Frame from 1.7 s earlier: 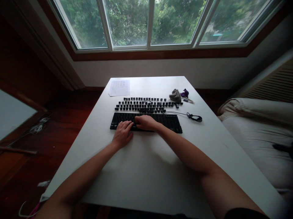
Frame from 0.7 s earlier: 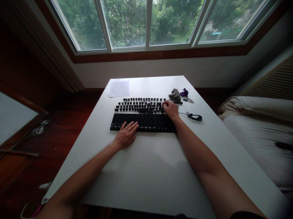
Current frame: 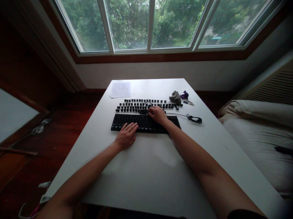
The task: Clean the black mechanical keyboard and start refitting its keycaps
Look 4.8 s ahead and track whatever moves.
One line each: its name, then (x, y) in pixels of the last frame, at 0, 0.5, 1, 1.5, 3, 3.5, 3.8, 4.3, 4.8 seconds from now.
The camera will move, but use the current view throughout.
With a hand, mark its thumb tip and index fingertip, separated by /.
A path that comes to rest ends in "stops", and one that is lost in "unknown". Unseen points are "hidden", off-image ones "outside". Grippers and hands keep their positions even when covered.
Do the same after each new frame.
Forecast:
black keycap: hidden (141, 112) (140, 112) (138, 121) hidden hidden hidden hidden hidden
left hand: (135, 136)/(139, 126) (133, 136)/(138, 126) (133, 136)/(138, 126) (133, 134)/(137, 125) (142, 137)/(146, 126) (143, 137)/(147, 125) (141, 136)/(145, 125) (139, 135)/(144, 125) (139, 134)/(143, 124)
right hand: (150, 113)/(149, 112) (141, 113)/(140, 111) (141, 114)/(140, 112) (140, 121)/(139, 120) (150, 115)/(149, 116) (150, 113)/(150, 113) (145, 114)/(145, 112) (144, 113)/(143, 112) (143, 113)/(142, 112)

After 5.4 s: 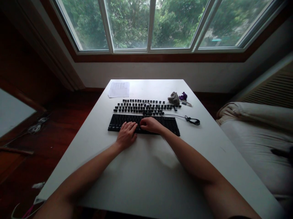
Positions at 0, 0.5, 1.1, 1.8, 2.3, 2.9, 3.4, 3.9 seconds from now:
right hand: (142, 127)/(141, 127) (142, 127)/(142, 126) (143, 127)/(142, 125) (142, 129)/(142, 127) (142, 129)/(141, 127) (142, 129)/(142, 127) (148, 119)/(146, 119) (150, 115)/(149, 115)

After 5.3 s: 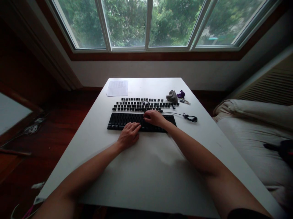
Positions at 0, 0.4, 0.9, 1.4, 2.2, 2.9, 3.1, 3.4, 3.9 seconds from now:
black keycap: (144, 117) (142, 124) (142, 125) (143, 126) hidden hidden hidden hidden hidden
black keycap: hidden hidden hidden hidden (148, 112) (148, 111) (148, 110) (149, 113) (149, 122)
right hand: (144, 119)/(144, 118) (145, 125)/(144, 125) (144, 126)/(144, 125) (149, 123)/(146, 123) (150, 112)/(150, 111) (148, 112)/(148, 111) (148, 111)/(148, 110) (149, 115)/(149, 112) (151, 123)/(149, 122)

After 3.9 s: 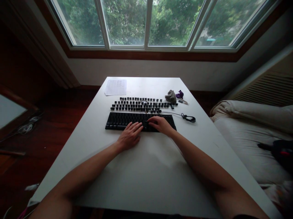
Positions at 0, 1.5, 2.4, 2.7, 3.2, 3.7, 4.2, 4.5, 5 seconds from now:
black keycap: (148, 122) (148, 125) (153, 125) (153, 126) (153, 126) hidden hidden hidden hidden
right hand: (150, 124)/(148, 122) (149, 126)/(148, 125) (156, 126)/(153, 127) (155, 127)/(154, 128) (155, 126)/(153, 127) (154, 127)/(153, 128) stops

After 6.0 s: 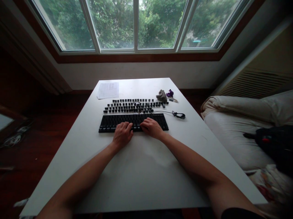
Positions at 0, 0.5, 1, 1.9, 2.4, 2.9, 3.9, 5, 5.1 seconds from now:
left hand: (132, 131)/(134, 124) (132, 131)/(133, 125) (132, 131)/(134, 125) (132, 130)/(133, 126) (117, 124)/(115, 124) (110, 123)/(112, 124) (115, 126)/(113, 126) (134, 132)/(136, 123) (136, 132)/(137, 124)
right hand: (142, 127)/(141, 128) (143, 127)/(141, 128) (142, 127)/(141, 128) (141, 129)/(140, 127) (142, 130)/(139, 127) (141, 129)/(139, 127) (142, 129)/(139, 127) (145, 113)/(145, 112) (144, 113)/(144, 111)

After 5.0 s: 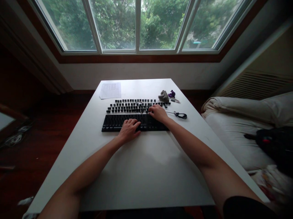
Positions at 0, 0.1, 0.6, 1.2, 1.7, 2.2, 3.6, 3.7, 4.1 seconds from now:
black keycap: hidden hidden (146, 110) (147, 109) (159, 115) (155, 117) (152, 123) stops
right hand: (150, 113)/(150, 112) (149, 113)/(149, 111) (147, 113)/(148, 111) (149, 110)/(149, 109) (160, 116)/(158, 114) (156, 119)/(154, 116) (154, 124)/(153, 123) stops

